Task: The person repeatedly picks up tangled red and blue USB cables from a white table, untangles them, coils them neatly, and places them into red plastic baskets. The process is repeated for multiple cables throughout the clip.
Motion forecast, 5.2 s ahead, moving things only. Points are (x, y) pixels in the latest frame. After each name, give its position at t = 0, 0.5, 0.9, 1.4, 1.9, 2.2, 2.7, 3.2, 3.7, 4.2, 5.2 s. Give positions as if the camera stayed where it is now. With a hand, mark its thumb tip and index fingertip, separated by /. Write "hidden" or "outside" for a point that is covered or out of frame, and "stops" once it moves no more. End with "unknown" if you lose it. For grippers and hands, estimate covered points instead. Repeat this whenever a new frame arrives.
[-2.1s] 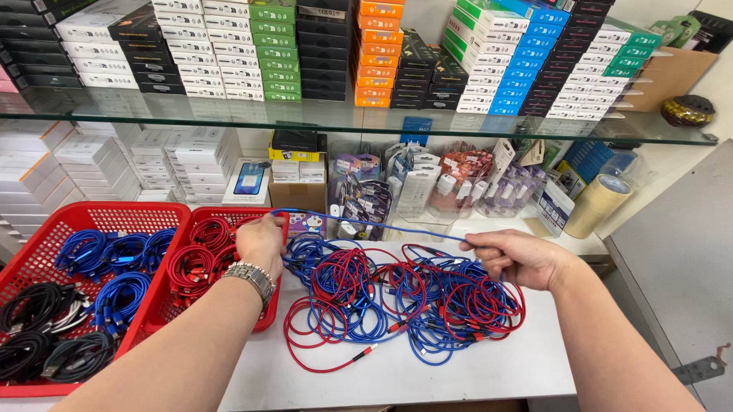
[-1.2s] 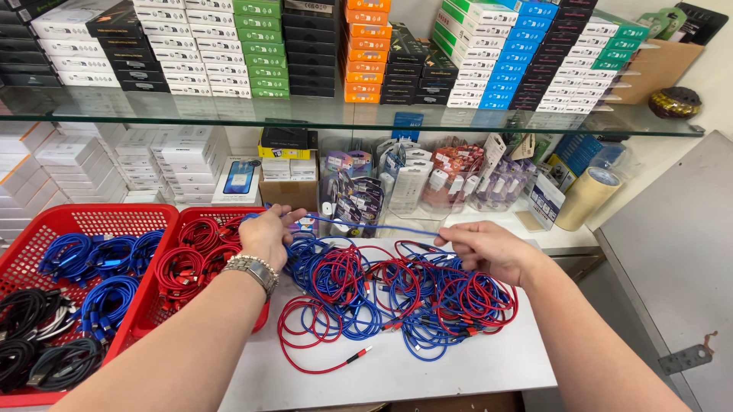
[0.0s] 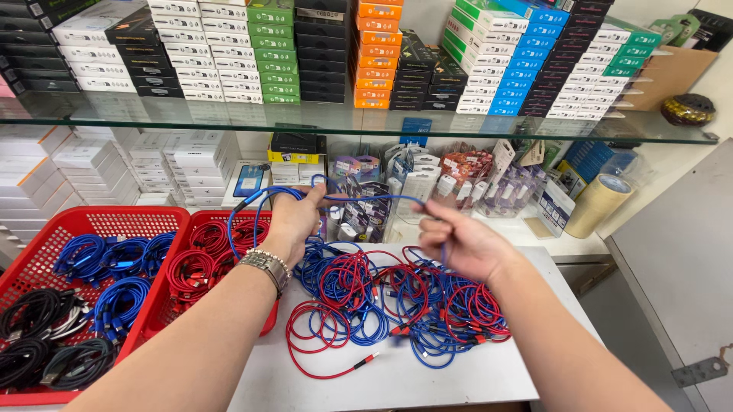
blue braided USB cable: (315, 197) (330, 193) (377, 215) (386, 208) (403, 215) (402, 235) (397, 198) (403, 231) (427, 216) (407, 245) (400, 232)
left hand: (322, 183)/(325, 194) (361, 184)/(385, 206) (377, 205)/(396, 226) (373, 198)/(386, 217) (383, 216)/(396, 242) (398, 224)/(403, 248) (386, 144)/(400, 144) (391, 231)/(390, 250) (429, 187)/(437, 210) (411, 236)/(412, 250) (407, 218)/(402, 231)
right hand: (426, 205)/(409, 213) (501, 294)/(501, 292) (438, 240)/(429, 253) (422, 225)/(422, 205) (450, 198)/(439, 208) (414, 226)/(408, 242) (416, 251)/(399, 255) (443, 230)/(429, 245) (466, 221)/(458, 227) (420, 261)/(408, 276) (421, 265)/(416, 280)

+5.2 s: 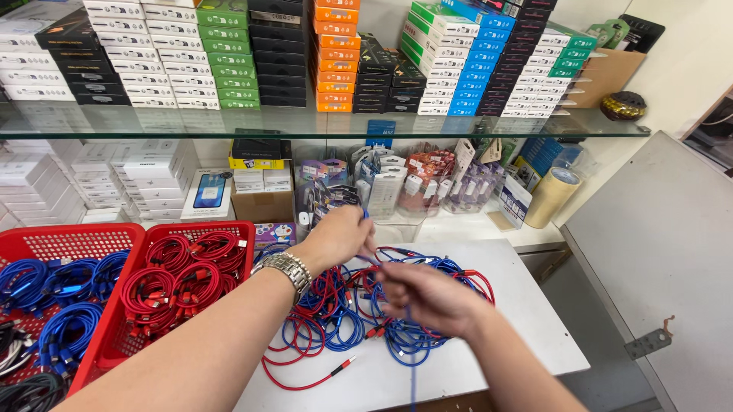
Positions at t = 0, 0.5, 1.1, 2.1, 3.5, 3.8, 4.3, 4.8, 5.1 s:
blue braided USB cable: (369, 235) (400, 240) (357, 209) (365, 240) (367, 253) (389, 246) (345, 244) (342, 251) (347, 261)
left hand: (374, 220)/(371, 233) (399, 210)/(403, 227) (371, 200)/(375, 210) (372, 239)/(364, 248) (376, 239)/(373, 265) (387, 209)/(391, 223) (328, 211)/(335, 209) (347, 230)/(349, 235) (357, 248)/(346, 257)
right hand: (390, 265)/(386, 281) (451, 233)/(444, 247) (364, 277)/(347, 293) (386, 255)/(369, 268) (412, 247)/(407, 254) (417, 246)/(410, 246) (348, 267)/(341, 269) (339, 258)/(345, 250) (345, 263)/(352, 265)

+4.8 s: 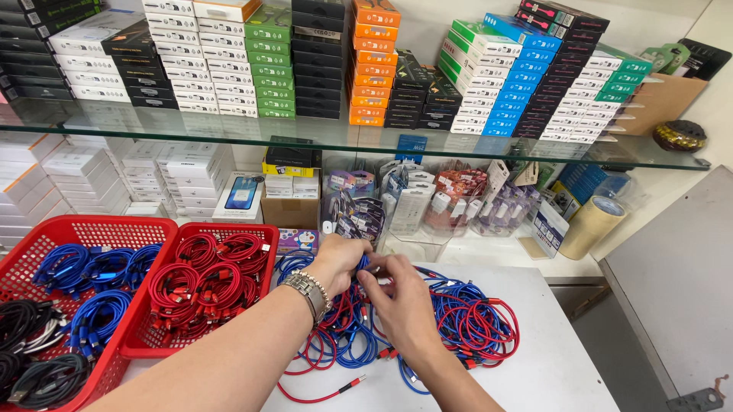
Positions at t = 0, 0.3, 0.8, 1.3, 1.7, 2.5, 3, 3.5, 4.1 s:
blue braided USB cable: (363, 265) (368, 276) (379, 257) (397, 282) (398, 271) (408, 290) (371, 266) (272, 261) (107, 253)
left hand: (370, 245)/(372, 249) (379, 263)/(367, 271) (387, 254)/(375, 266) (403, 256)/(407, 265) (396, 266)/(387, 256) (397, 287)/(410, 265) (354, 258)/(357, 250) (243, 251)/(253, 245) (70, 256)/(77, 249)
right hand: (359, 274)/(367, 266) (365, 279)/(373, 281) (392, 268)/(392, 271) (403, 273)/(401, 272) (399, 270)/(398, 272) (429, 273)/(418, 272) (394, 263)/(388, 258) (285, 255)/(282, 246) (122, 242)/(124, 231)

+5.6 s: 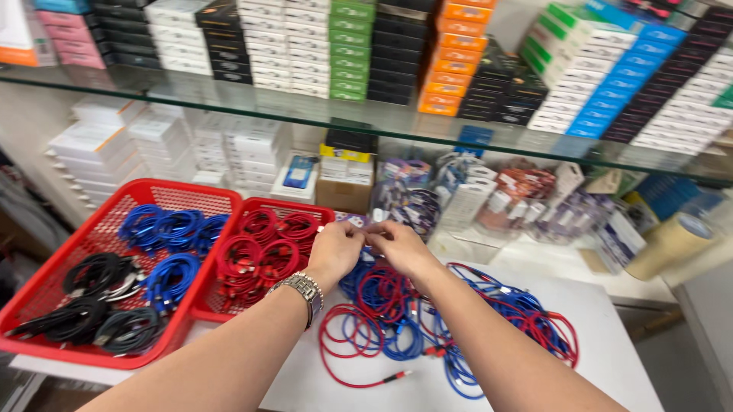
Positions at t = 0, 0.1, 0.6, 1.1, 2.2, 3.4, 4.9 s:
red braided USB cable: (349, 341) (349, 341) (349, 341) (349, 341) (349, 341) (408, 231) (476, 256)
red braided USB cable: (381, 291) (381, 291) (407, 289) (476, 269) (557, 410) stops
blue braided USB cable: hidden hidden (360, 261) (363, 266) (467, 242) (521, 269) (484, 331)
left hand: (360, 235)/(362, 239) (374, 246)/(373, 246) (415, 264)/(417, 269) (366, 282)/(349, 277) (423, 215)/(425, 217) (419, 254)/(419, 250) (405, 232)/(408, 246)
right hand: (369, 236)/(365, 233) (398, 254)/(393, 248) (419, 279)/(414, 280) (500, 234)/(492, 250) (483, 232)/(479, 238) (511, 238)/(504, 244) (600, 239)/(585, 244)

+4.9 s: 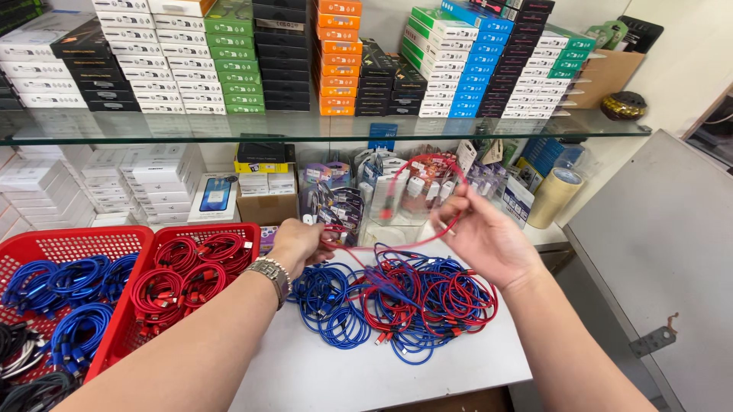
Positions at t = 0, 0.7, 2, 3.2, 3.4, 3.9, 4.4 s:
red braided USB cable: (395, 235) (329, 285) (336, 224) (339, 212) (341, 219) (300, 242) (312, 226)
blue braided USB cable: (389, 280) (389, 280) (354, 247) (346, 240) (353, 234) (408, 235) (381, 270)
left hand: (322, 226)/(328, 238) (371, 227)/(362, 242) (364, 234)/(359, 246) (354, 209)/(349, 218) (355, 216)/(345, 220) (300, 213)/(306, 211) (310, 180)/(304, 180)
right hand: (465, 190)/(455, 196) (368, 237)/(367, 231) (404, 185)/(384, 200) (358, 229)/(365, 228) (342, 248)/(366, 240) (427, 224)/(424, 230) (354, 269)/(355, 276)

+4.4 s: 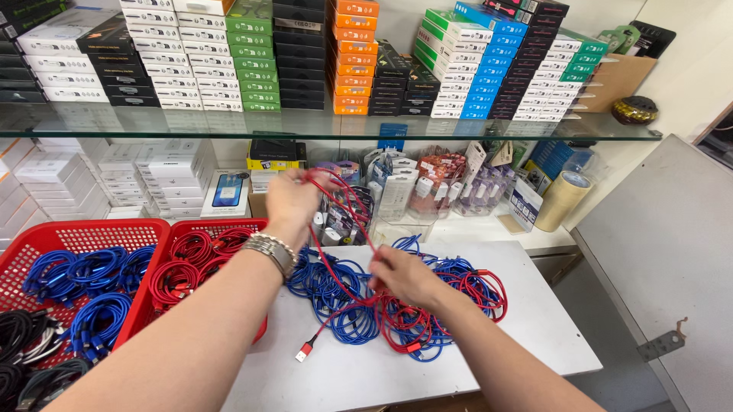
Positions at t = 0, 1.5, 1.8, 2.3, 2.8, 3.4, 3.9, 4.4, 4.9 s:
red braided USB cable: (341, 217) (381, 244) (366, 233) (355, 235) (342, 218) (350, 236) (377, 205) (370, 186) (360, 215)
left hand: (329, 176)/(324, 176) (392, 198)/(395, 223) (375, 193)/(390, 208) (360, 209)/(367, 226) (327, 199)/(336, 214) (387, 217)/(375, 249) (368, 203)/(359, 229) (357, 182)/(372, 194) (371, 161)/(388, 168)
right hand: (369, 265)/(370, 272) (408, 194)/(396, 197) (385, 211)/(385, 200) (380, 234)/(377, 239) (396, 230)/(384, 237) (386, 243)/(393, 213) (425, 200)/(415, 212) (438, 208)/(433, 211) (350, 262)/(336, 281)

